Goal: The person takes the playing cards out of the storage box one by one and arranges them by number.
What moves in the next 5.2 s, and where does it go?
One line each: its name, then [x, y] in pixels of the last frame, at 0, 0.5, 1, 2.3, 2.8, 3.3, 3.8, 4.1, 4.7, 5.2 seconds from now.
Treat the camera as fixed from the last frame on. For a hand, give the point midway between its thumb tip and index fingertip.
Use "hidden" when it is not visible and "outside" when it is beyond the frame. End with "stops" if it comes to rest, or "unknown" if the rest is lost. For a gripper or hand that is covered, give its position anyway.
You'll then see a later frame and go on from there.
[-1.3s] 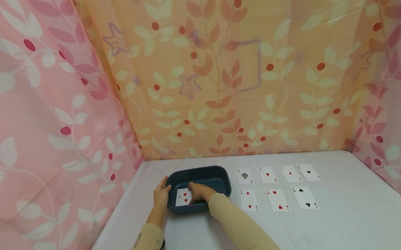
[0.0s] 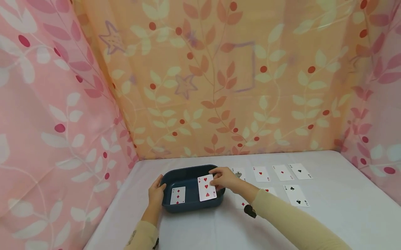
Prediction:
three of hearts playing card: [207, 187] [221, 191] [232, 195] [249, 221] stops
right hand: [208, 179] [223, 182] [235, 186] [252, 211] [250, 211] [242, 198] [218, 186] [202, 185] [181, 192] [181, 197]

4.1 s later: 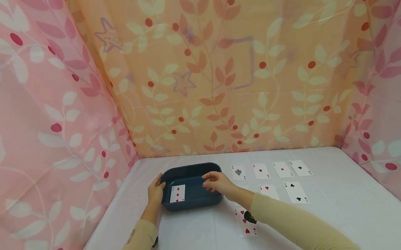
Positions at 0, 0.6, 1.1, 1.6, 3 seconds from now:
three of diamonds playing card: [178, 194] [178, 194] [177, 194] [177, 194] [212, 184]
right hand: [201, 183] [181, 190] [180, 195] [180, 194] [213, 176]

